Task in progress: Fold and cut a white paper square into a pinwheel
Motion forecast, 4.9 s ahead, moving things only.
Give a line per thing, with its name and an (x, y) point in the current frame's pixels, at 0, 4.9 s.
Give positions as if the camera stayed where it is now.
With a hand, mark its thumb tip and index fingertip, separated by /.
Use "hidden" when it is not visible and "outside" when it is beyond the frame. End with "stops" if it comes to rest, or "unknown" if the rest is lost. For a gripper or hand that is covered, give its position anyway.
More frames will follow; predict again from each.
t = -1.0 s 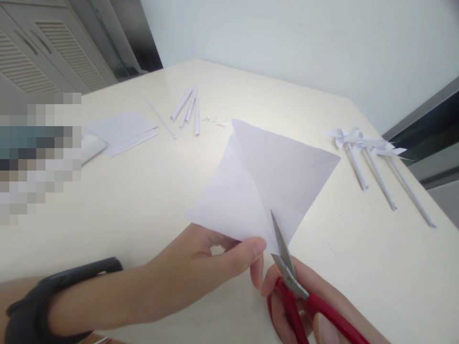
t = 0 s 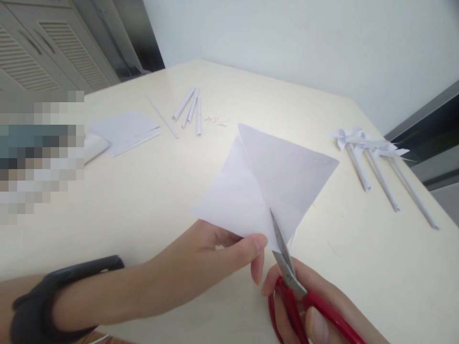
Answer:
white paper square with diagonal cuts: (262, 191) (263, 204)
left hand: (263, 241)/(255, 286) (263, 246)/(251, 276)
right hand: (296, 314)/(261, 295) (336, 304)/(270, 299)

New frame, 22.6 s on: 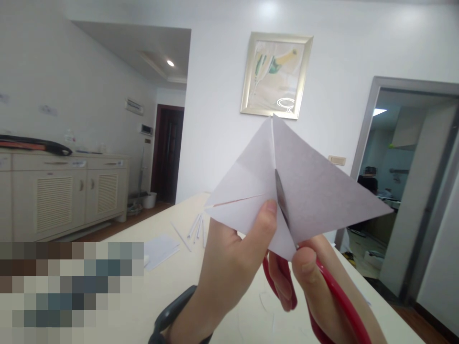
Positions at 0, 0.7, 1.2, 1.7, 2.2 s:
white paper square with diagonal cuts: (276, 186) (281, 188) (165, 159) (269, 212) (280, 218)
red-handled scissors: hidden hidden (285, 272) (340, 216) (347, 215)
left hand: (262, 208)/(259, 224) (281, 204)/(280, 242) (191, 168)/(189, 185) (257, 212)/(263, 211) (269, 215)/(273, 202)

